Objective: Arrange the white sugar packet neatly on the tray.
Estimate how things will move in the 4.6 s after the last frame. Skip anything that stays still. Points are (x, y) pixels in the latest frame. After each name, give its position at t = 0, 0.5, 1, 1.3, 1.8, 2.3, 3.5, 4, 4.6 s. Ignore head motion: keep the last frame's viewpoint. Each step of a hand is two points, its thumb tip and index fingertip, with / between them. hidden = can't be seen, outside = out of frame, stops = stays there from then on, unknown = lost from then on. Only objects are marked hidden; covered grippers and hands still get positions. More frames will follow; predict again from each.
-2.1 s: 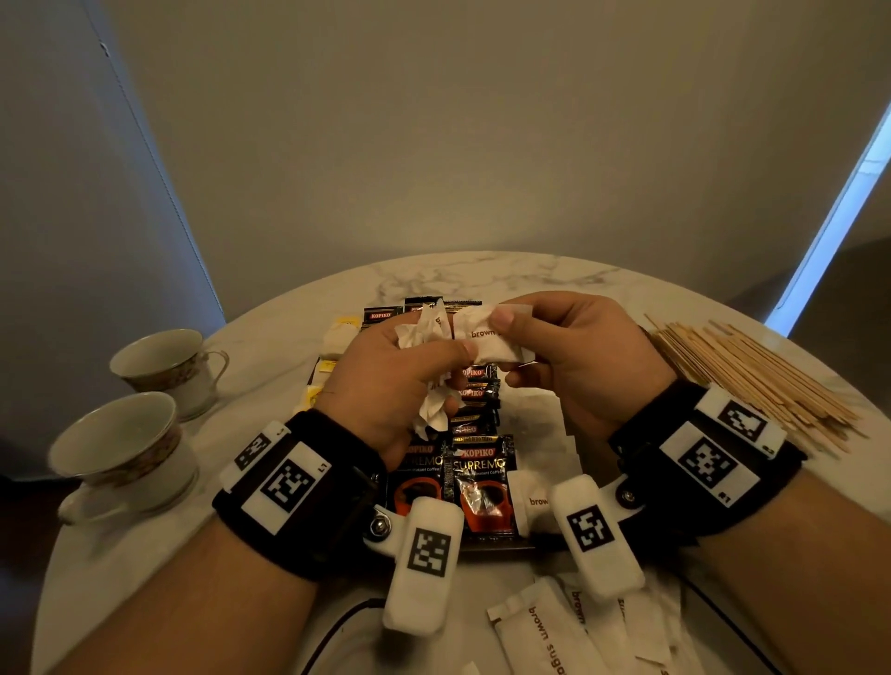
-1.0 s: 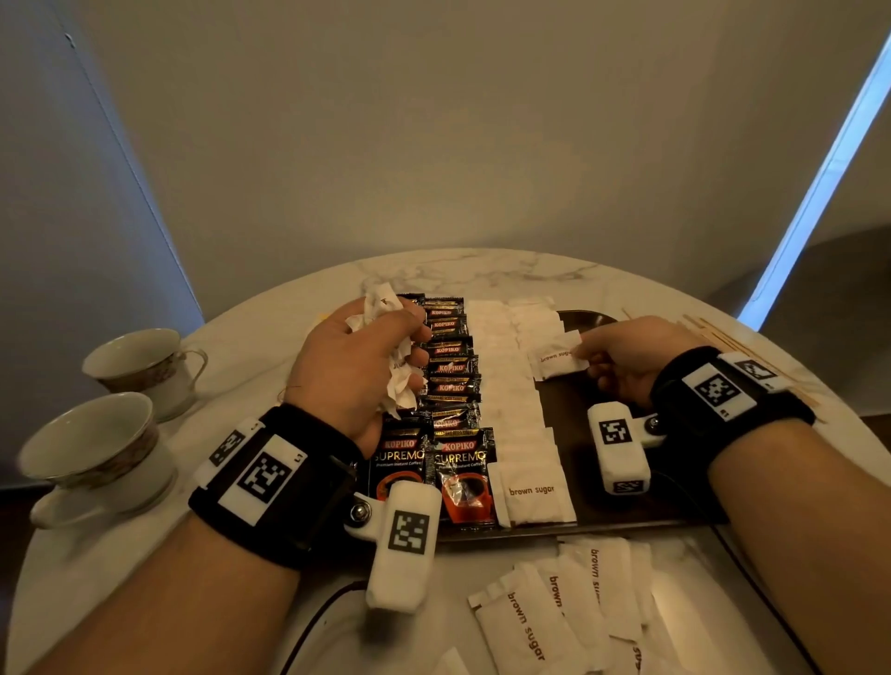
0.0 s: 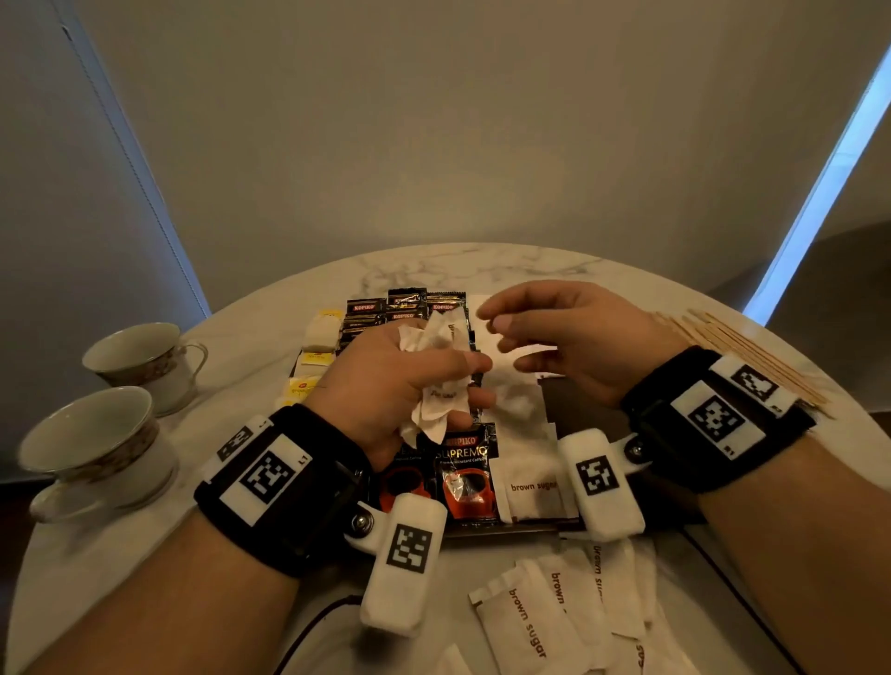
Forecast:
bunch of white sugar packets: (437, 373) (433, 375) (420, 366) (419, 370) (396, 355) (388, 351) (411, 361) (431, 359) (420, 359)
white sugar packet: hidden (473, 324) (483, 329) (472, 314) (553, 320) (561, 365) (563, 375) hidden hidden
white sugar packet: hidden hidden hidden hidden hidden hidden hidden (467, 368) (475, 335)
left hand: (482, 362)/(475, 347) (471, 345)/(464, 334) (463, 329)/(457, 333) (455, 334)/(447, 331) (425, 305)/(426, 311) (414, 300)/(414, 307) (425, 349)/(443, 336) (472, 347)/(453, 318) (468, 345)/(457, 331)
right hand: (498, 327)/(483, 316) (484, 306)/(485, 309) (472, 315)/(465, 321) (494, 307)/(491, 316) (575, 328)/(567, 319) (594, 365)/(583, 358) (526, 310)/(514, 312) (464, 332)/(475, 324) (476, 303)/(467, 314)

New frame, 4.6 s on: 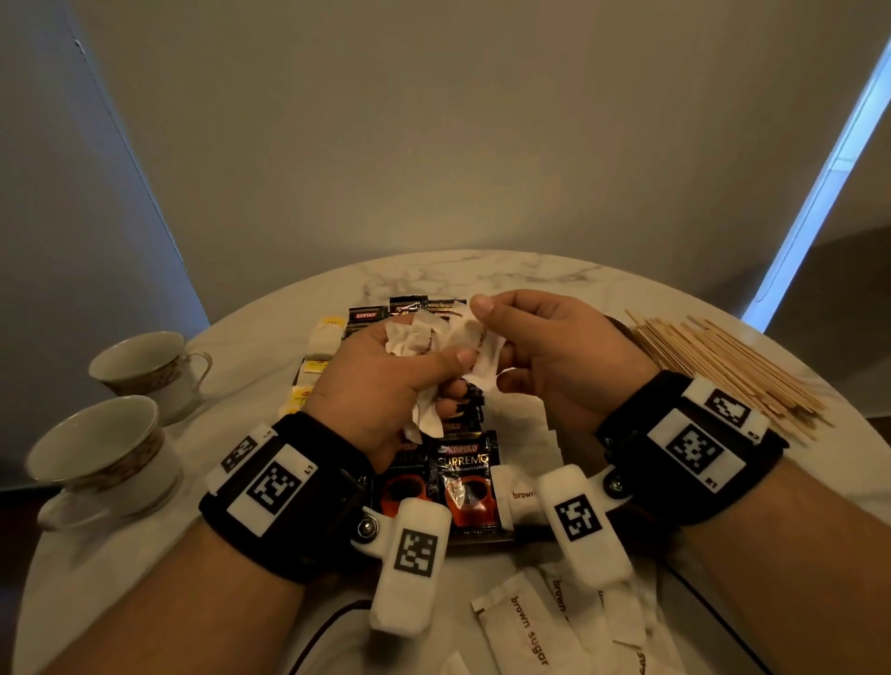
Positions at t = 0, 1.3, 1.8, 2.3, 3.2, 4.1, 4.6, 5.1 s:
bunch of white sugar packets: (422, 367) (398, 365) (398, 366) (396, 369) (407, 372) (404, 391) (403, 386) (403, 383)
white sugar packet: (476, 344) (568, 382) (562, 383) (562, 383) (562, 383) hidden hidden hidden
white sugar packet: hidden hidden hidden hidden hidden (459, 359) (457, 336) (541, 350)
left hand: (469, 354)/(458, 340) (424, 322)/(424, 324) (424, 322)/(422, 326) (416, 329)/(416, 331) (418, 326)/(422, 328) (440, 316)/(457, 333) (435, 345)/(439, 337) (425, 333)/(427, 336)
right hand: (476, 313)/(467, 323) (594, 378)/(590, 376) (586, 358)/(567, 348) (581, 297)/(581, 312) (565, 260)/(555, 283) (469, 334)/(461, 338) (472, 333)/(467, 336) (555, 348)/(541, 333)

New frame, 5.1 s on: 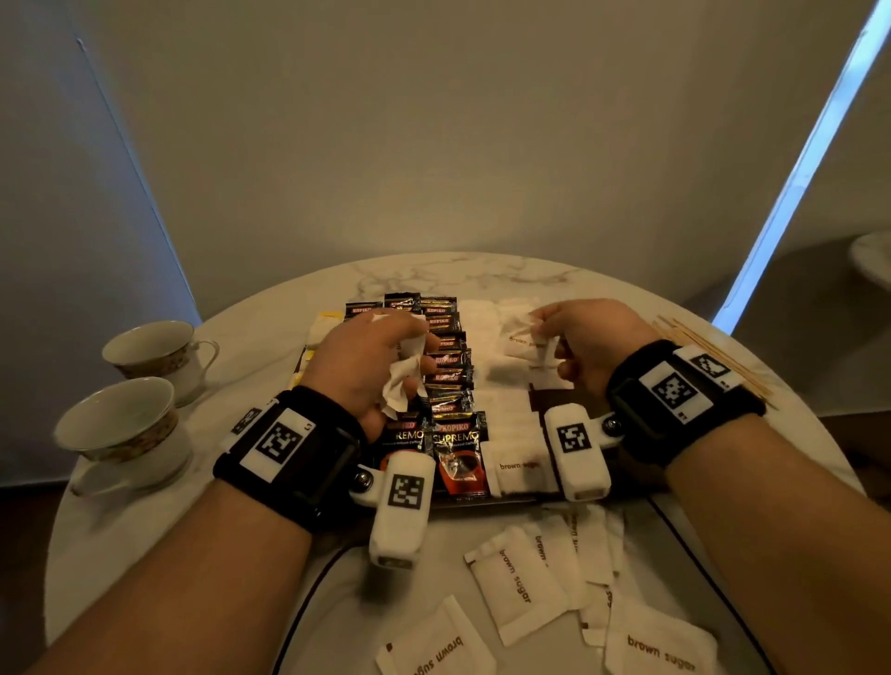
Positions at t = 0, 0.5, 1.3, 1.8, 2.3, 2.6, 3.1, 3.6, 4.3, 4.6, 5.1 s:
bunch of white sugar packets: (402, 367) (397, 365) (398, 367) (413, 387) (408, 376) (409, 379) (409, 376) (391, 375) (394, 377) (396, 359) (392, 356)
white sugar packet: (526, 340) (553, 381) (550, 385) (550, 385) (550, 385) (550, 385) (550, 385) hidden hidden hidden hidden
white sugar packet: hidden hidden hidden (435, 341) (464, 318) (455, 338) (510, 321) (552, 393) (543, 397) stops
left hand: (423, 322)/(425, 325) (413, 320)/(415, 318) (398, 346)/(428, 337) (440, 357)/(439, 332) (451, 339)/(441, 339) (449, 323)/(445, 334) (443, 316)/(445, 329) (416, 314)/(414, 317) (415, 331)/(423, 332) (398, 348)/(404, 319) (393, 329)/(394, 303)
right hand: (539, 339)/(526, 326) (561, 372)/(550, 363) (526, 336)/(519, 343) (445, 334)/(444, 334) (480, 302)/(474, 301) (459, 316)/(456, 313) (529, 315)/(517, 306) (572, 378)/(558, 372) (536, 354)/(535, 357) (442, 344)/(444, 342) (418, 350)/(427, 346)

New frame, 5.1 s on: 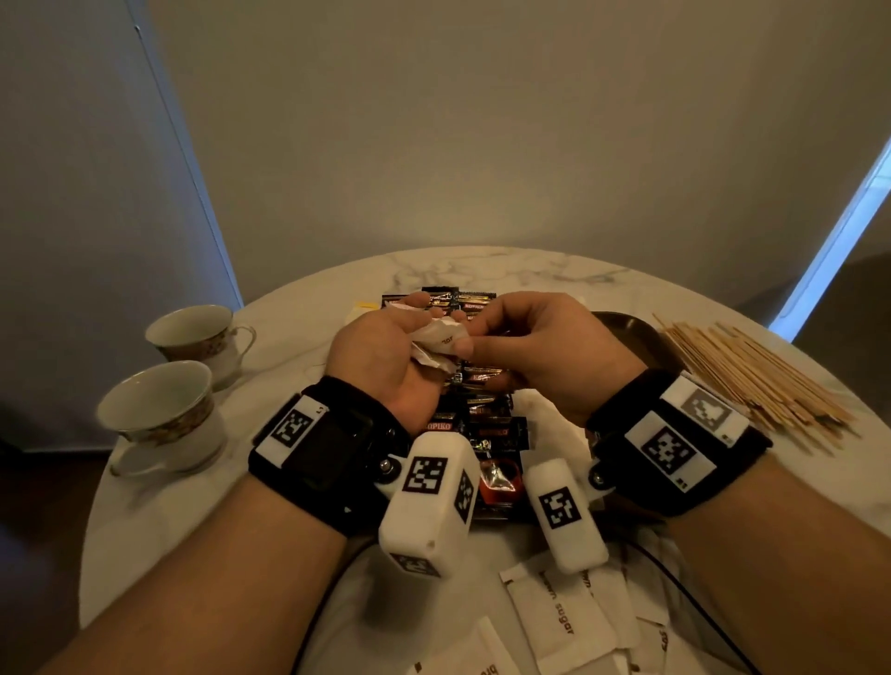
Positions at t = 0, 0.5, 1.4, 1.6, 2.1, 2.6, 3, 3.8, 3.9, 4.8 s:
bunch of white sugar packets: (430, 352) (426, 358) (442, 352) (439, 355) (424, 373) (419, 373) (443, 363) (451, 382) hidden hidden
white sugar packet: (440, 334) (474, 313) (502, 338) (537, 345) (610, 407) (600, 411) (600, 411) hidden hidden hidden
white sugar packet: hidden hidden hidden hidden hidden hidden hidden (505, 328) (509, 326) (507, 348)
left hand: (432, 324)/(434, 297) (440, 267)/(471, 303) (477, 321)/(479, 333) (479, 321)/(483, 333) (458, 312)/(458, 316) (452, 312)/(452, 313) (451, 346)/(469, 327) (505, 356)/(487, 336) (509, 357)/(487, 325) (498, 369)/(493, 358)
right hand: (459, 348)/(468, 345) (498, 312)/(488, 306) (517, 317)/(512, 317) (555, 338)/(548, 332) (633, 396)/(618, 390) (615, 377)/(615, 372) (591, 368)/(585, 377) (520, 308)/(513, 308) (523, 306)/(518, 308) (521, 335)/(514, 338)

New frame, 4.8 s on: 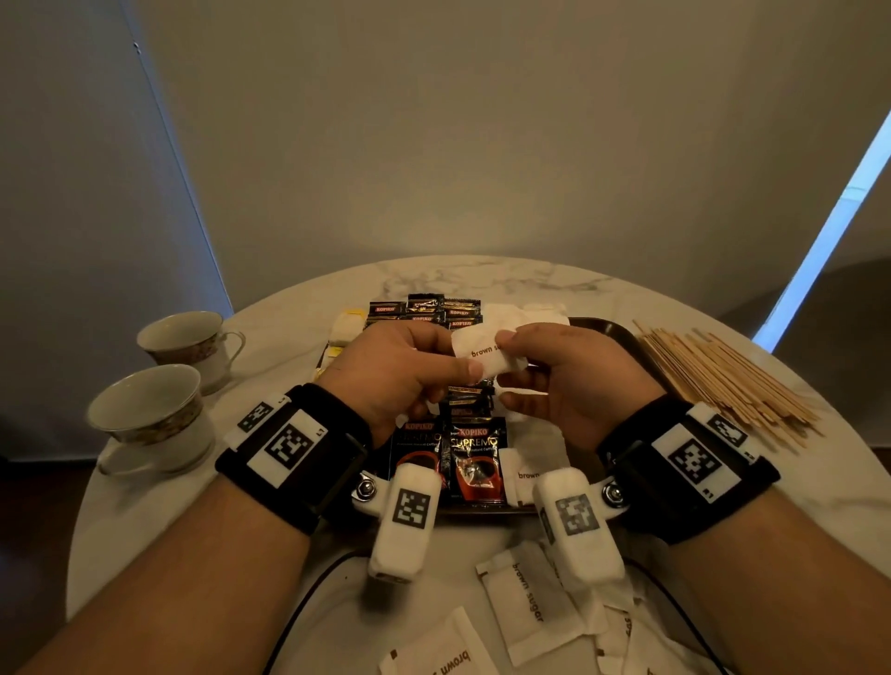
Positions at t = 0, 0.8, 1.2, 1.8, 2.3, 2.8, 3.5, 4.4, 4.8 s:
bunch of white sugar packets: hidden (395, 397) (393, 395) (410, 384) (407, 382) (415, 392) hidden hidden hidden
white sugar packet: (484, 351) (590, 416) (587, 419) (592, 429) stops
white sugar packet: hidden hidden hidden hidden hidden (439, 372) (477, 350) (466, 331) (572, 397)
left hand: (477, 371)/(472, 360) (453, 342)/(453, 338) (448, 338)/(448, 337) (414, 362)/(430, 334) (411, 366)/(412, 329) (435, 355)/(443, 322) (469, 352)/(463, 328) (450, 319)/(445, 321) (462, 339)/(458, 339)
right hand: (498, 338)/(492, 342) (615, 422)/(613, 409) (617, 421)/(612, 411) (565, 376)/(557, 378) (427, 362)/(425, 349) (451, 339)/(457, 339) (483, 313)/(473, 316) (476, 334)/(473, 328) (584, 389)/(565, 386)

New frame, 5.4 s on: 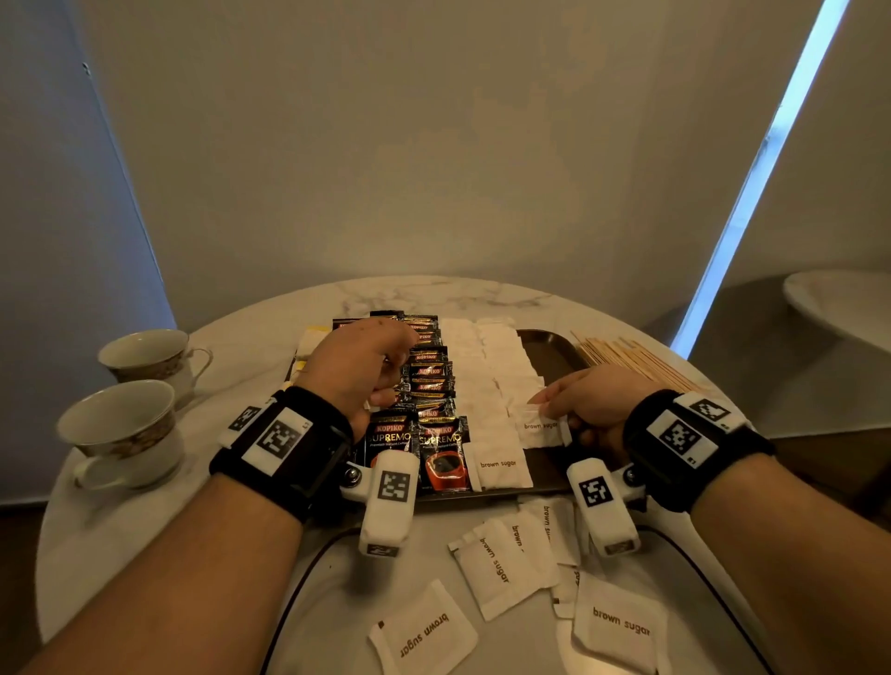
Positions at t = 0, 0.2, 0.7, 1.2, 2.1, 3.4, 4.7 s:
white sugar packet: hidden hidden (395, 374) (443, 354) (491, 355) (549, 437) hidden
left hand: (409, 342)/(406, 341) (407, 341)/(413, 335) (384, 370)/(395, 342) (444, 352)/(424, 329) (494, 370)/(490, 324) (541, 452)/(534, 441) (418, 646)/(472, 566)
right hand: (551, 418)/(536, 413) (546, 407)/(535, 396) (535, 389)/(525, 395) (447, 360)/(453, 366) (506, 356)/(504, 345) (544, 404)/(534, 410) (554, 550)/(492, 515)

